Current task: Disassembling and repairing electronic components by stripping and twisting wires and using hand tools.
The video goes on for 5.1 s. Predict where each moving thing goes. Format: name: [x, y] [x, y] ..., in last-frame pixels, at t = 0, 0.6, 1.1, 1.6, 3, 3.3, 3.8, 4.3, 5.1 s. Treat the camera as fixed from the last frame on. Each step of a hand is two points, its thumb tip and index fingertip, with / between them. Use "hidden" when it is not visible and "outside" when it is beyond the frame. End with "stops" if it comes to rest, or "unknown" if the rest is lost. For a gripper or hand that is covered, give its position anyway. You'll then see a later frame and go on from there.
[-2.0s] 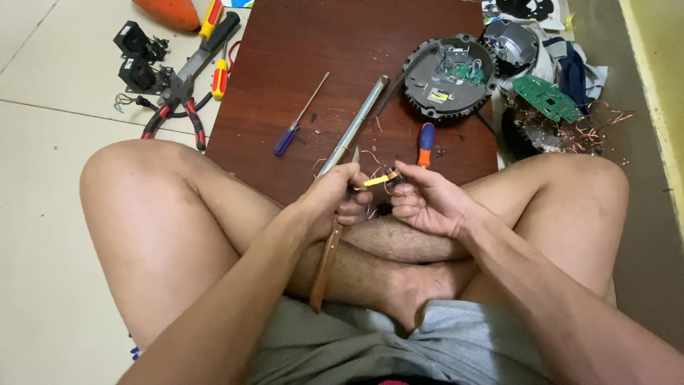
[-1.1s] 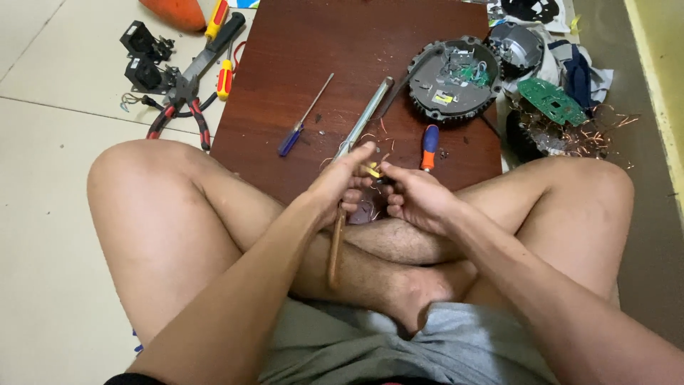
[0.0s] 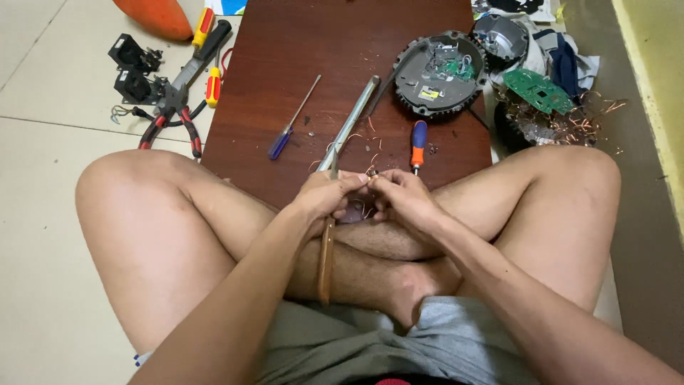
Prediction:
wooden-handled knife: [329, 227] [323, 221] [324, 220] [323, 224] [377, 228] [378, 229] [393, 215] [342, 203] [356, 209]
small black copper-wound transformer: [370, 180] [361, 166] [364, 167] [364, 171] [406, 170] [424, 158] [424, 161] [432, 157] [417, 161]
strip of yellow tape: hidden [356, 164] [358, 165] [358, 168] [392, 167] [397, 162] [390, 154] [386, 147] [370, 163]
left hand: [365, 177]/[365, 179] [349, 163]/[351, 175] [348, 164]/[353, 177] [349, 170]/[353, 180] [382, 166]/[388, 174] [383, 164]/[389, 173] [374, 158]/[377, 167] [342, 152]/[346, 159] [376, 156]/[375, 149]
right hand: [364, 179]/[370, 184] [397, 159]/[384, 169] [406, 154]/[388, 164] [481, 115]/[471, 112] [408, 152]/[391, 175] [433, 151]/[413, 152] [435, 158]/[415, 154] [440, 150]/[423, 154] [423, 151]/[406, 157]

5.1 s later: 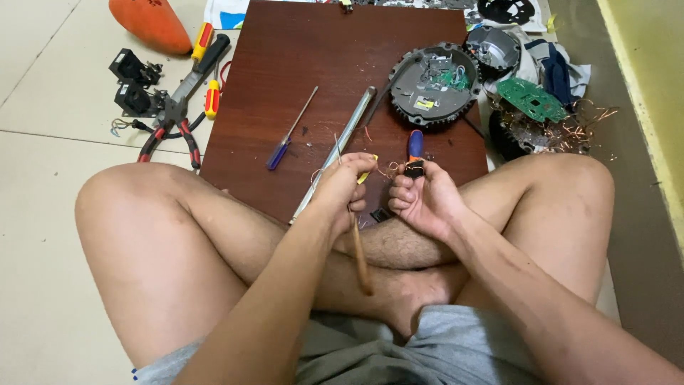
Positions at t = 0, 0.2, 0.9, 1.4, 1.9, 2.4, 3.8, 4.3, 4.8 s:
wooden-handled knife: [353, 217] [368, 217] [308, 188] [299, 136] [336, 227] [334, 237] [339, 240] stops
small black copper-wound transformer: [413, 169] [413, 169] [442, 165] [392, 169] [375, 178] [360, 180] [368, 190] [364, 184] [365, 192]
strip of yellow tape: [367, 171] [366, 170] [289, 142] [295, 127] [301, 111] stops
left hand: [372, 164]/[372, 158] [366, 158]/[365, 154] [297, 136]/[293, 140] [317, 78]/[314, 89] [383, 192]/[365, 183] [364, 188]/[352, 177] [372, 194]/[362, 189] [361, 181]/[366, 179] [362, 187]/[368, 184]
right hand: [419, 159]/[402, 165] [420, 160]/[403, 165] [455, 159]/[436, 160] [405, 160]/[394, 166] [385, 176]/[381, 170] [374, 180]/[369, 177] [379, 182]/[378, 189] [404, 157]/[408, 160] [507, 119]/[511, 119]

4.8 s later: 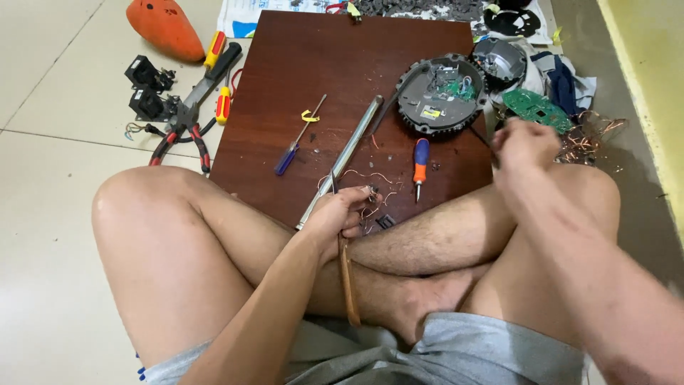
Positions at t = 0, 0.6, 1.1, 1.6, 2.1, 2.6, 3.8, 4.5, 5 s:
left hand: [369, 190]/[375, 188] [371, 188]/[373, 186] [375, 192]/[377, 190] [370, 193]/[373, 189] [380, 192]/[372, 188] [382, 191]/[374, 191] [368, 179]/[359, 180] [367, 185]/[360, 187] [367, 185]/[359, 187]
right hand: [514, 124]/[518, 124] [497, 135]/[497, 131] [456, 179]/[455, 187] [551, 94]/[520, 101] [384, 201]/[384, 184] [390, 201]/[389, 192] [452, 156]/[455, 148] [381, 197]/[379, 199] [378, 194]/[378, 190]

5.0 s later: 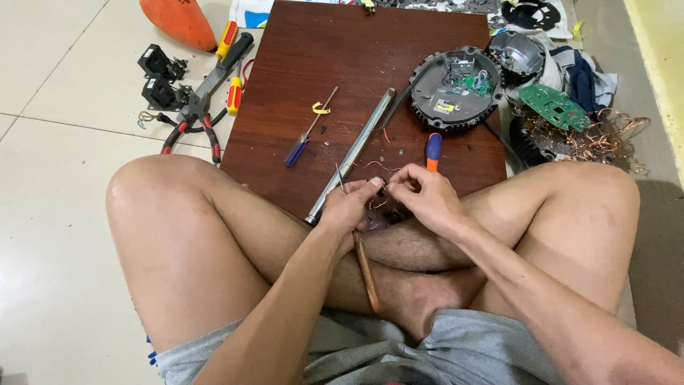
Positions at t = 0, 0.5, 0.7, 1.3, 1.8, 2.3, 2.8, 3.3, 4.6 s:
wooden-handled knife: [357, 237] [358, 238] [360, 240] [350, 231] [353, 216] [333, 206] [307, 182] stops
left hand: [378, 182]/[370, 185] [388, 188]/[378, 187] [391, 192]/[383, 189] [380, 174]/[373, 180] [381, 180]/[368, 175] [337, 149]/[327, 164] [389, 188]/[379, 173] [380, 186]/[376, 179] [382, 173]/[374, 185]
right hand: [390, 192]/[390, 188] [391, 197]/[394, 196] [407, 175]/[403, 176] [512, 121]/[525, 127] [405, 184]/[399, 156] [392, 187]/[400, 171] [387, 202]/[396, 177] [385, 198]/[386, 180] [394, 180]/[388, 184]

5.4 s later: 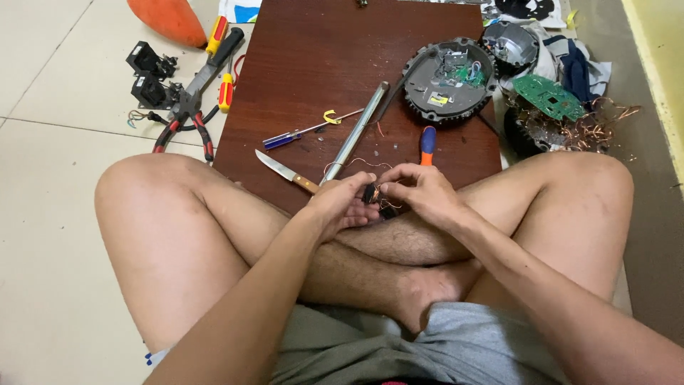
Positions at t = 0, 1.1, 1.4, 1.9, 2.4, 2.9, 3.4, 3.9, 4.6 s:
small black copper-wound transformer: [371, 194] [345, 172] [355, 182] [363, 182] [358, 174] [349, 171] [360, 171] [372, 181] [346, 171]
strand of copper wire: [385, 200] [384, 163] [395, 171] [376, 182] [411, 162] [428, 155] [410, 174] [400, 173] [444, 145]
left hand: [371, 175]/[368, 192] [358, 179]/[349, 166] [370, 188]/[360, 172] [363, 177]/[357, 170] [362, 177]/[356, 164] [356, 175]/[348, 165] [358, 171]/[353, 164] [374, 185]/[366, 169] [365, 174]/[361, 169]
right hand: [381, 190]/[378, 184] [413, 155]/[412, 155] [431, 144]/[439, 145] [375, 192]/[376, 191] [437, 145]/[437, 150] [474, 134]/[470, 139] [441, 134]/[444, 137] [401, 140]/[410, 163] [474, 113]/[474, 126]

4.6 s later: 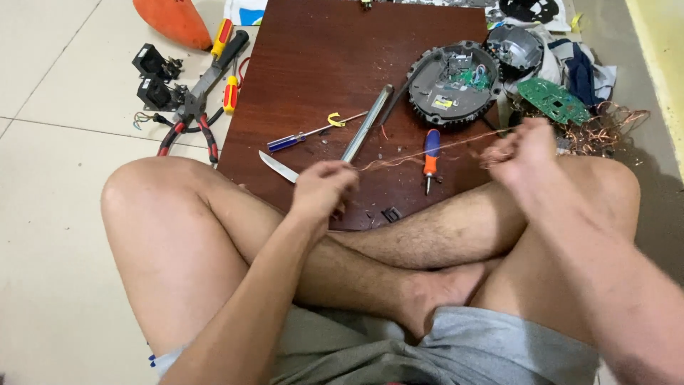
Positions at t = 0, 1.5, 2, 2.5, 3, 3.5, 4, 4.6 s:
small black copper-wound transformer: [351, 173] [355, 174] [351, 168] [341, 169] [366, 178] [356, 170] [339, 165] [349, 173]
strand of copper wire: hidden [375, 179] [393, 159] [407, 153] [379, 214] [388, 181] [395, 157] hidden
left hand: [370, 176]/[365, 171] [359, 165]/[350, 166] [349, 161]/[345, 158] [340, 167]/[331, 160] [378, 188]/[363, 172] [361, 177]/[355, 163] [346, 172]/[333, 162] [365, 186]/[350, 172]
right hand: [479, 115]/[479, 128] [396, 182]/[396, 192] [423, 150]/[425, 162] [460, 138]/[453, 147] [376, 191]/[370, 177] [396, 176]/[396, 185] [428, 150]/[428, 158] [454, 138]/[458, 127]

